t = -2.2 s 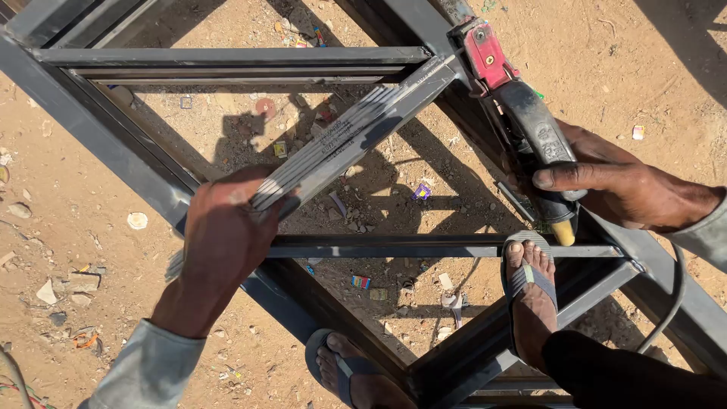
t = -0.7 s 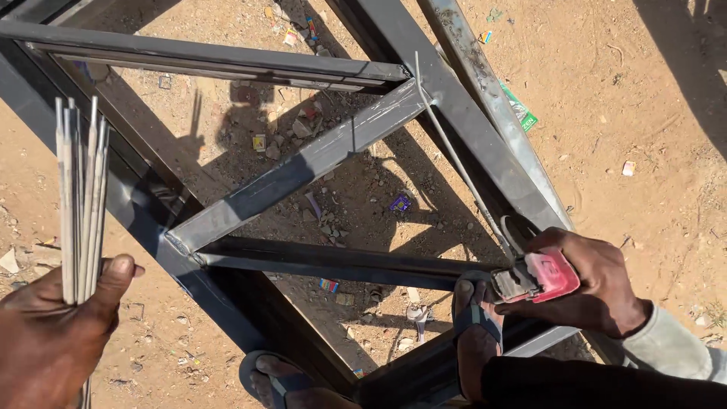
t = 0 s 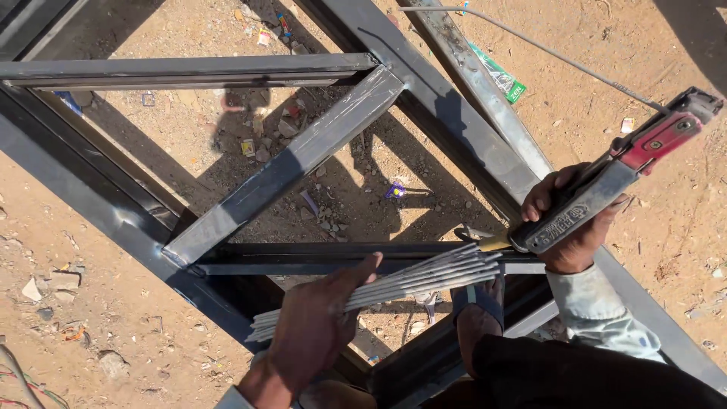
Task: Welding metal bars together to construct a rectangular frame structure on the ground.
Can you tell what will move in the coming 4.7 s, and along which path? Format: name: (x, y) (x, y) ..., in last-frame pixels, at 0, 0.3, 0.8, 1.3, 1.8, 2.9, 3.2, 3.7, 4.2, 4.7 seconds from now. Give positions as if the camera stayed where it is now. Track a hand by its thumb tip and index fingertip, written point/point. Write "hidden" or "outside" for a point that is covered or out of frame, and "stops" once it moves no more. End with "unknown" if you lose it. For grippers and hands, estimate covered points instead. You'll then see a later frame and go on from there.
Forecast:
red and black welding electrode holder: (613, 176) (582, 198) (519, 207) (509, 192) (529, 188) (549, 180) (542, 170) (543, 177) (541, 176) (553, 163)
bundle of grey welding rods: (392, 287) (545, 265) (504, 264) (498, 244) (510, 246) (533, 242) (524, 231) (527, 230) (526, 229) (520, 232)
left hand: (350, 304)/(376, 254) (506, 274)/(522, 221) (474, 262)/(475, 231) (477, 253)/(473, 213) (482, 258)/(483, 218) (495, 258)/(503, 209) (493, 249)/(496, 207) (492, 251)/(496, 205) (493, 246)/(494, 205) (494, 250)/(498, 211)
right hand: (635, 203)/(562, 198) (567, 231)/(538, 207) (489, 223)/(497, 214) (499, 214)/(505, 197) (495, 212)/(502, 195) (509, 206)/(510, 195) (512, 206)/(511, 196) (520, 209)/(511, 200) (540, 198)/(522, 193) (549, 191)/(516, 193)

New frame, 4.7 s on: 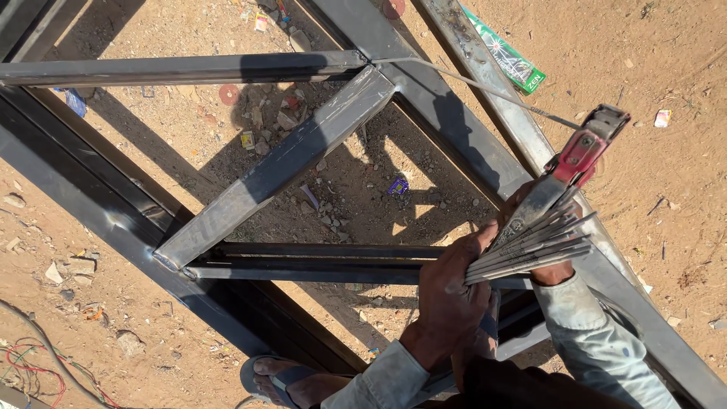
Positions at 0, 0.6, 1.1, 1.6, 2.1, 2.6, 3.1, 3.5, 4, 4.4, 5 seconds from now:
red and black welding electrode holder: (565, 173) (663, 123) (537, 25) (590, 52) (612, 69) (611, 73) (619, 172) (552, 184) stops
bundle of grey welding rods: (517, 252) (453, 233) (445, 218) (445, 212) (448, 210) (449, 209) (536, 286) (512, 277) (515, 282) (514, 280) (512, 275)
left hand: (489, 268)/(495, 229) (460, 245)/(463, 229) (451, 233)/(450, 222) (452, 230)/(452, 224) (454, 228)/(453, 219) (456, 230)/(454, 218) (506, 278)/(516, 238) (493, 272)/(496, 233) stops
right hand: (558, 204)/(524, 202) (695, 123)/(616, 138) outside/(535, 33) (616, 37)/(572, 61) (634, 63)/(589, 81) (628, 70)/(585, 92) (630, 202)/(564, 195) (535, 220)/(520, 203) stops

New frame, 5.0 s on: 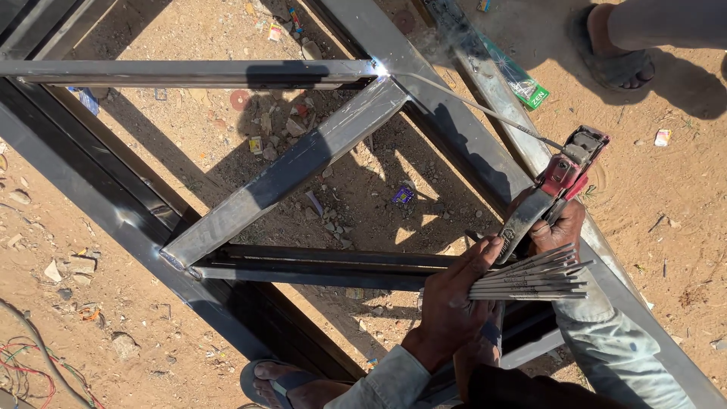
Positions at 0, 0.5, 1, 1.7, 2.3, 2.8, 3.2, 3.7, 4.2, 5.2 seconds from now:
red and black welding electrode holder: (552, 187) (552, 187) (549, 186) (547, 186) (547, 186) (555, 194) (548, 192) (544, 189) (546, 192) (537, 185)
left hand: (492, 278)/(500, 238) (496, 276)/(500, 237) (494, 276)/(499, 236) (490, 277)/(499, 237) (488, 277)/(497, 238) (494, 278)/(501, 240) (491, 279)/(498, 240) (492, 277)/(495, 238) (490, 276)/(495, 241) (479, 272)/(486, 237)

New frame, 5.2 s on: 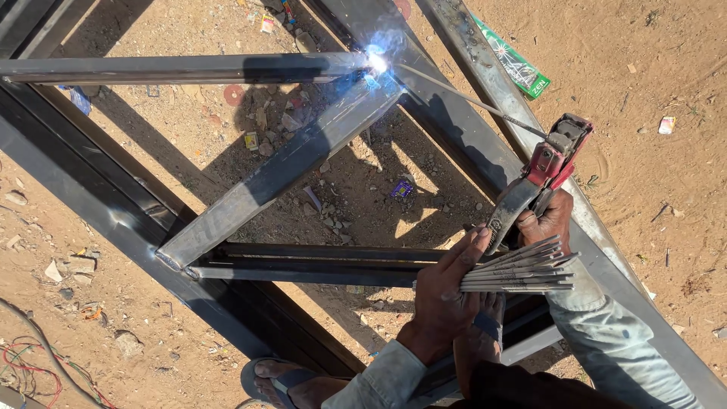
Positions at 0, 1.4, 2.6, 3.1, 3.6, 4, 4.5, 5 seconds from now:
red and black welding electrode holder: (538, 176) (549, 182) (555, 188) (539, 182) (540, 183) (537, 180) (531, 182) (529, 178)
bundle of grey welding rods: (505, 274) (511, 280) (515, 287) (506, 281) (506, 281) (505, 281) (500, 282) (498, 277)
left hand: (479, 266)/(487, 230) (488, 270)/(495, 232) (490, 278)/(498, 239) (478, 268)/(489, 234) (476, 273)/(488, 234) (476, 272)/(487, 233) (481, 269)/(483, 235) (476, 266)/(479, 229)
right hand: (524, 219)/(512, 200) (538, 224)/(518, 205) (539, 230)/(518, 208) (523, 221)/(508, 206) (523, 222)/(506, 206) (521, 220)/(509, 204) (516, 222)/(507, 203) (513, 220)/(510, 192)

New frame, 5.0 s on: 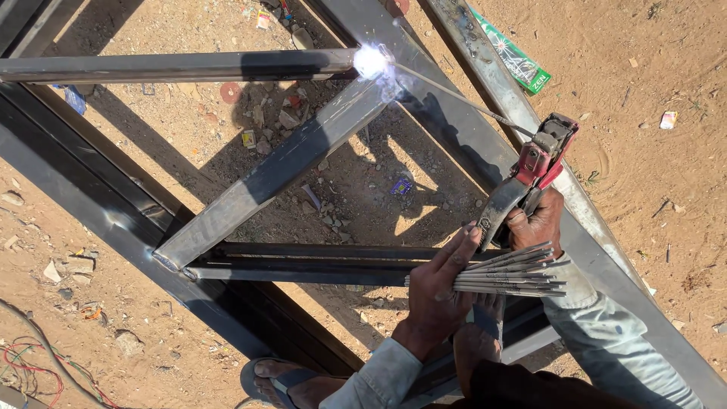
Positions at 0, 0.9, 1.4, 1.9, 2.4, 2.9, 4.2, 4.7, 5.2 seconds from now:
red and black welding electrode holder: (528, 175) (530, 177) (548, 185) (529, 177) (527, 177) (539, 183) (526, 175) stops
bundle of grey welding rods: (496, 275) (498, 277) (511, 285) (498, 277) (497, 276) (505, 284) (496, 273) stops
left hand: (475, 264)/(478, 227) (474, 264)/(479, 230) (481, 269)/(491, 234) (476, 266)/(479, 230) (470, 266)/(477, 228) (482, 269)/(487, 235) (471, 265)/(477, 226) stops
right hand: (511, 217)/(509, 189) (509, 217)/(508, 193) (531, 226)/(512, 201) (514, 219)/(505, 200) (509, 217)/(504, 194) (523, 226)/(508, 203) (509, 214)/(507, 192) stops

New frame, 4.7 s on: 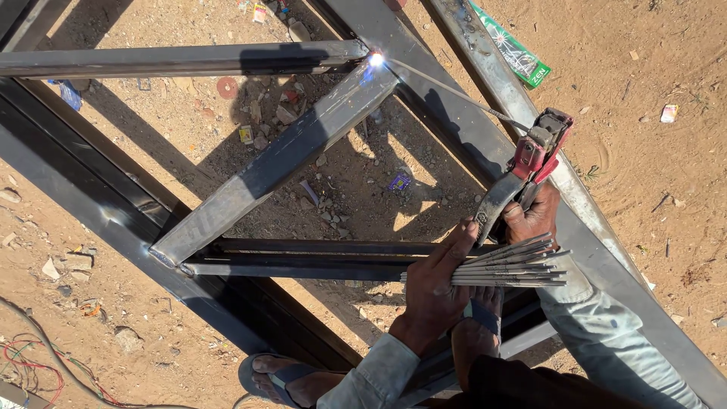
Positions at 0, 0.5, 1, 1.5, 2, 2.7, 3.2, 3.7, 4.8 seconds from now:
red and black welding electrode holder: (524, 170) (523, 170) (528, 173) (523, 169) (545, 182) (525, 168) (525, 166) (526, 170) (530, 171)
bundle of grey welding rods: (494, 268) (494, 268) (499, 272) (495, 267) (505, 279) (496, 267) stops

